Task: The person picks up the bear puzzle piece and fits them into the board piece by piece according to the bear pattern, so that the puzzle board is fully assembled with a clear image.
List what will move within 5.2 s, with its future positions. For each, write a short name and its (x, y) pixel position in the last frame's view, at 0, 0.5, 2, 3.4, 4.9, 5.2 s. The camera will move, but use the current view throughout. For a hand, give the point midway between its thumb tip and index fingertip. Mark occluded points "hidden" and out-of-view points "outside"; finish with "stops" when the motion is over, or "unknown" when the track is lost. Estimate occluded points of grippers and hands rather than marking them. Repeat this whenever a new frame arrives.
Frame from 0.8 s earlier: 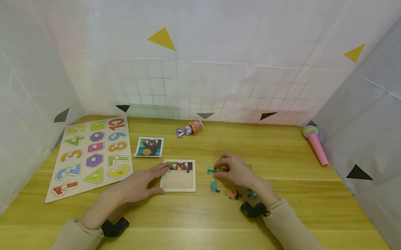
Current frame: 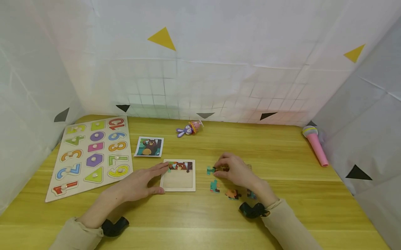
teal and green jigsaw piece: (211, 170) (211, 170) (188, 169) (170, 172) stops
right hand: (217, 172) (217, 171) (196, 170) (176, 174) (177, 174) (183, 169)

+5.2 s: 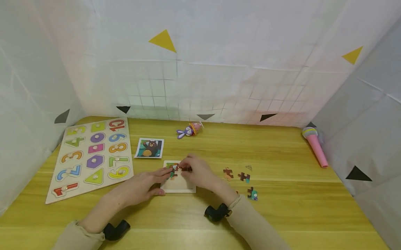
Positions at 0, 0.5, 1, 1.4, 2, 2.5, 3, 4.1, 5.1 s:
right hand: (184, 171) (189, 167) (189, 168) (188, 168) (197, 166) (217, 165) (228, 166) (234, 175) (234, 175)

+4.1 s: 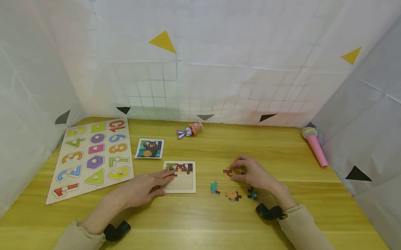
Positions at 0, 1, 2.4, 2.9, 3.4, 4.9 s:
brown and orange jigsaw piece: (228, 173) (228, 173) (226, 170) (217, 169) (194, 172) (178, 176)
right hand: (234, 175) (233, 175) (233, 170) (224, 168) (201, 171) (185, 176)

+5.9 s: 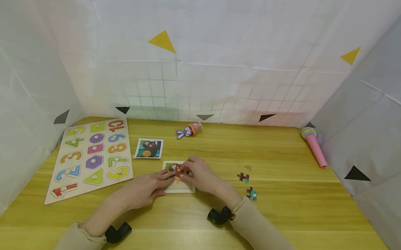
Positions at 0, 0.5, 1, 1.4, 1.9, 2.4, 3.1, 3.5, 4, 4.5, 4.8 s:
right hand: (184, 175) (185, 176) (186, 176) (187, 176) (195, 175) (221, 170) (247, 173) (250, 175) stops

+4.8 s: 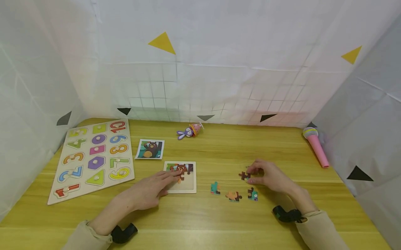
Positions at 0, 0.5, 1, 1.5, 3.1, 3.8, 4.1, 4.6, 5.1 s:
dark brown and teal jigsaw piece: (245, 176) (243, 174) (242, 172) (227, 170) (189, 172) stops
right hand: (250, 178) (249, 176) (247, 173) (233, 171) (194, 173) (192, 177) stops

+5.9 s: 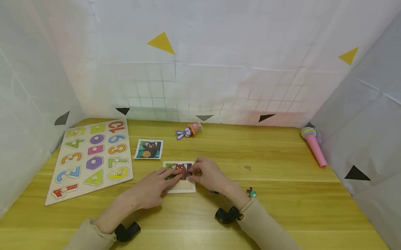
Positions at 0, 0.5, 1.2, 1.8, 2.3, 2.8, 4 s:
right hand: (192, 176) (192, 177) (192, 178) (193, 177) (200, 174) (218, 174) (220, 188)

